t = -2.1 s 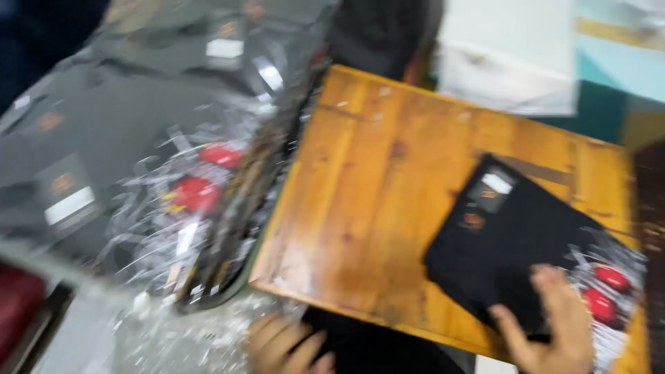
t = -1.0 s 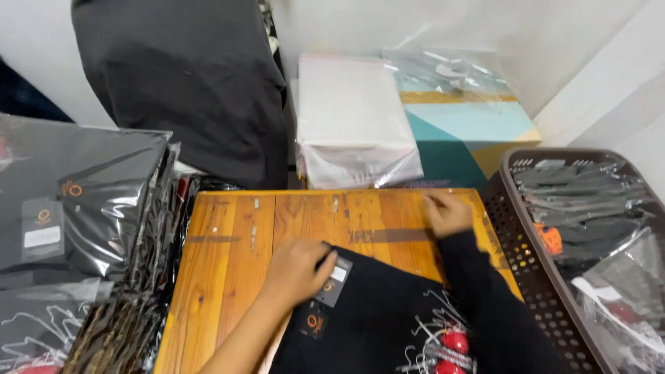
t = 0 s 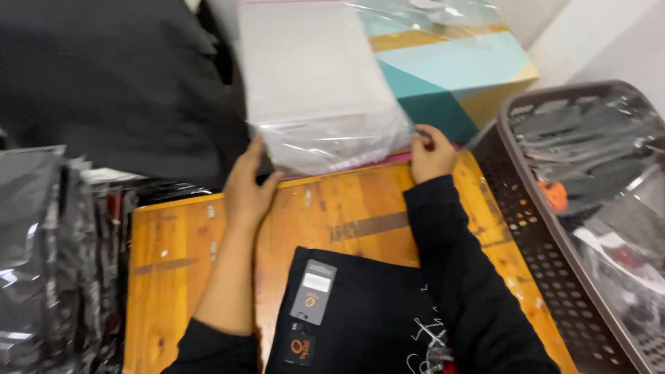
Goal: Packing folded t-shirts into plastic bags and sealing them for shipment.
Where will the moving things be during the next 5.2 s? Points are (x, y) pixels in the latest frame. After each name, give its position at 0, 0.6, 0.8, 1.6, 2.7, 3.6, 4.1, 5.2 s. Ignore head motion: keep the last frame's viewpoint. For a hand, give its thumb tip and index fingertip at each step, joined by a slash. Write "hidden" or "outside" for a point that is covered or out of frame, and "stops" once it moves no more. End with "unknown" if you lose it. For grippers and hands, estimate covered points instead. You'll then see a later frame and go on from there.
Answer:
folded black printed t-shirt: (364, 324) (364, 324) (364, 324) (364, 324) (364, 324) (364, 324) (381, 341) (406, 349)
clear plastic bag: hidden hidden hidden (308, 91) (369, 221) (221, 286) (227, 308) (240, 293)
left hand: (281, 173)/(261, 135) (280, 176)/(271, 160) (275, 172)/(269, 152) (273, 169)/(276, 149) (308, 163)/(309, 137) (127, 303)/(100, 263) (321, 363)/(302, 286) (321, 360)/(328, 296)
right hand: (417, 137)/(418, 128) (403, 142)/(396, 128) (411, 137)/(401, 122) (348, 146)/(344, 126) (365, 319)/(351, 321) (351, 287)/(334, 282) (326, 308)/(306, 286) (386, 312)/(380, 294)

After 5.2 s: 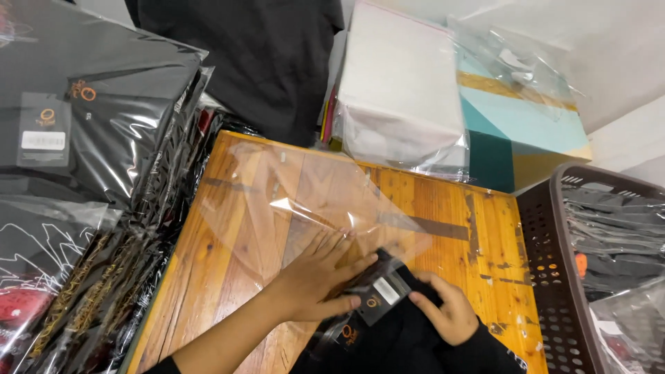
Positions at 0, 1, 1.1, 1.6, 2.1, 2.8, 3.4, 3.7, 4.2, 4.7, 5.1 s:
folded black printed t-shirt: (410, 338) (414, 323) (414, 329) (421, 328) (434, 331) (439, 325) (421, 325) (420, 326) (413, 320) (404, 322) (392, 319)
clear plastic bag: (306, 223) (308, 231) (310, 228) (312, 227) (319, 217) (315, 215) (312, 216) (314, 223) (313, 224) (320, 222) (322, 222)
left hand: (361, 301)/(377, 255) (361, 323)/(381, 267) (361, 317)/(383, 268) (323, 339)/(314, 295) (303, 295)/(313, 280) (312, 303)/(309, 290) (301, 304)/(307, 291) (300, 306)/(303, 298) (297, 313)/(315, 289) (303, 332)/(315, 290) (291, 309)/(293, 326)
right hand: (412, 293)/(409, 278) (432, 259)/(453, 247) (432, 262)/(456, 245) outside/(331, 333) outside/(372, 334) (405, 368)/(389, 340) (356, 361)/(342, 334) (337, 354)/(328, 327) (329, 337)/(323, 313) (413, 257)/(416, 256) (423, 226)/(423, 221)

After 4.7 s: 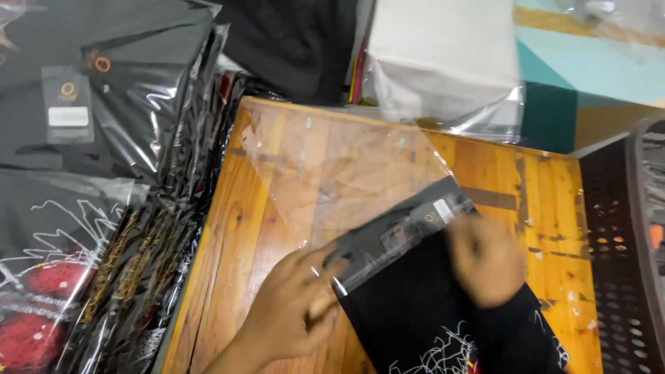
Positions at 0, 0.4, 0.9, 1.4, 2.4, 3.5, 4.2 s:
folded black printed t-shirt: (442, 296) (428, 292) (428, 292) (428, 292) (428, 292) (428, 292) (445, 290)
clear plastic bag: (351, 192) (354, 191) (366, 194) (383, 224) (387, 219) (417, 199) (415, 198)
left hand: (335, 305)/(347, 265) (323, 280)/(326, 297) (335, 303)/(339, 311) (350, 339)/(356, 350) (356, 313)/(356, 321) (337, 238)/(337, 240) (334, 227)/(327, 235)
right hand: (454, 229)/(457, 227) (465, 194)/(464, 189) (478, 208)/(474, 206) (509, 232)/(493, 218) (494, 217)/(491, 222) (513, 232)/(518, 228) (383, 295)/(381, 269)

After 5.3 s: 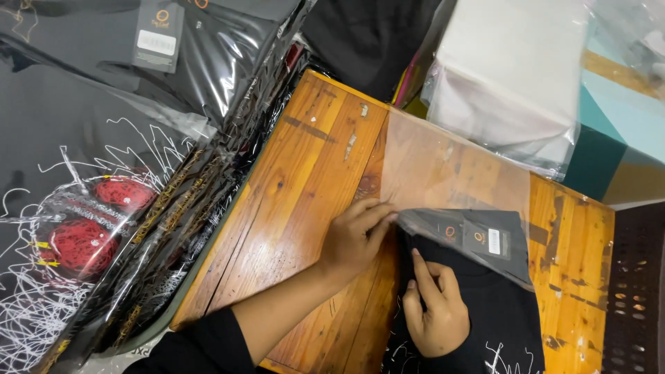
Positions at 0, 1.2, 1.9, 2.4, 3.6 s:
folded black printed t-shirt: (468, 301) (469, 302) (474, 303) (484, 293) (484, 293)
clear plastic bag: (459, 197) (461, 202) (478, 208) (475, 207) (450, 209)
left hand: (392, 216)/(395, 208) (388, 238)/(380, 212) (390, 247)/(399, 238) (392, 260)/(399, 241) (371, 228)/(369, 216)
right hand: (415, 280)/(415, 253) (411, 280)/(416, 255) (413, 283)/(418, 259) (425, 271)/(431, 293) (534, 246)/(525, 246)

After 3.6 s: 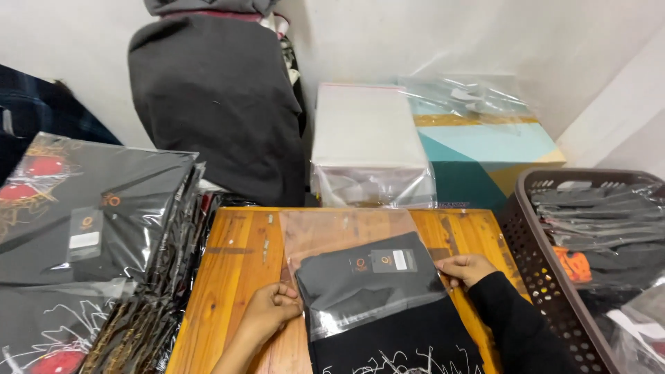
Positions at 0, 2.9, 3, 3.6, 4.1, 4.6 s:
folded black printed t-shirt: (384, 317) (371, 307) (374, 308) (370, 287) (366, 280) (366, 280)
clear plastic bag: (359, 265) (374, 309) (375, 313) (371, 293) (366, 285) (366, 285)
left hand: (300, 308)/(295, 299) outside/(301, 370) outside/(302, 355) (349, 248)/(337, 219) (365, 256)/(352, 217) (353, 335)/(347, 292)

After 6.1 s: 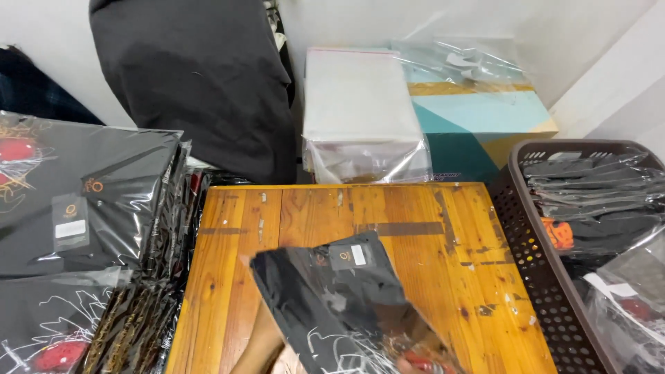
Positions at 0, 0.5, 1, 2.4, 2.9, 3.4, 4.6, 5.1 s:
folded black printed t-shirt: (348, 322) (338, 280) (333, 269) (364, 240) (358, 249) (356, 249) stops
clear plastic bag: (348, 322) (341, 283) (336, 274) (362, 245) (357, 256) stops
thin adhesive backing strip: hidden hidden (377, 362) (374, 332) (365, 354) (389, 344) (406, 347) outside
left hand: (291, 292)/(289, 259) (311, 220)/(273, 175) (341, 319)/(317, 272) (317, 331)/(320, 297) (301, 350)/(300, 308) outside/(327, 362) outside/(319, 366) outside/(327, 364)

